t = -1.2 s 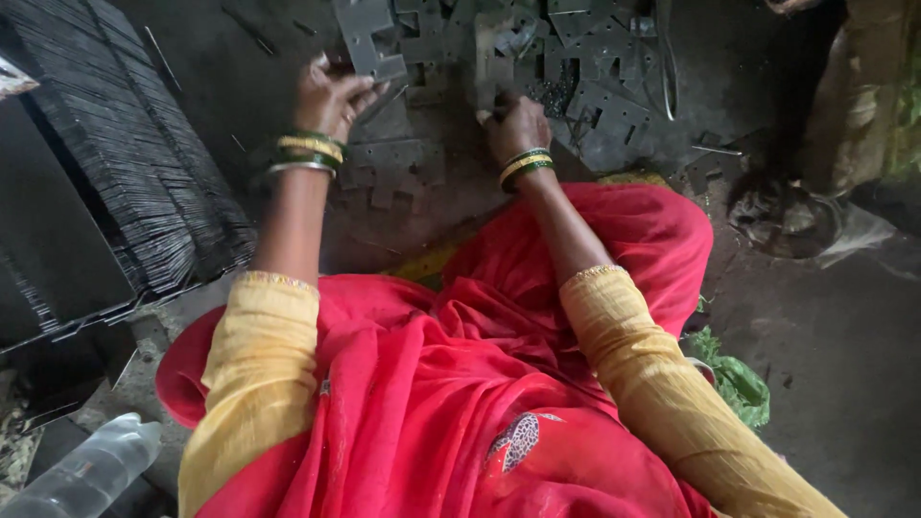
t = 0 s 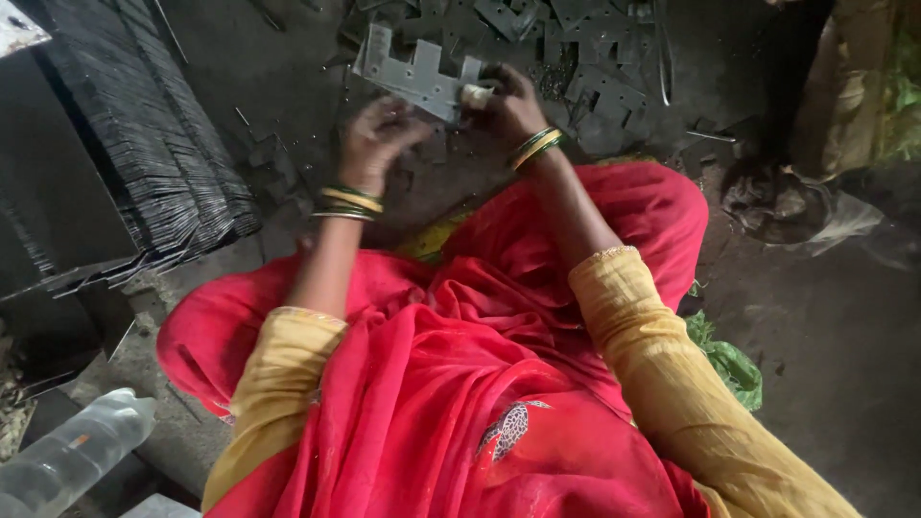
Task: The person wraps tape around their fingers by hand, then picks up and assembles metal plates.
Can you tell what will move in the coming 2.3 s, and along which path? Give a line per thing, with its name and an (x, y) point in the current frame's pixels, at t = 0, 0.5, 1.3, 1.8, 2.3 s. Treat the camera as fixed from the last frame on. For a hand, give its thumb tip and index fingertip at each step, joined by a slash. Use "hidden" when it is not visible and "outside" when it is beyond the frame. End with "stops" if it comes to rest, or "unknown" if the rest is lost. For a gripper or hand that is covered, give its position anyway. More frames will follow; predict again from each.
stack of notched grey metal plates: (414, 81) (381, 132) (349, 91) (341, 90) (351, 81)
left hand: (409, 120)/(400, 99) (398, 129)/(400, 121) (292, 47)/(315, 30) (285, 45)/(322, 41) (271, 31)/(339, 29)
right hand: (473, 93)/(471, 72) (431, 38)/(432, 8) (433, 71)/(429, 58) (420, 78)/(427, 52) (401, 157)/(416, 98)

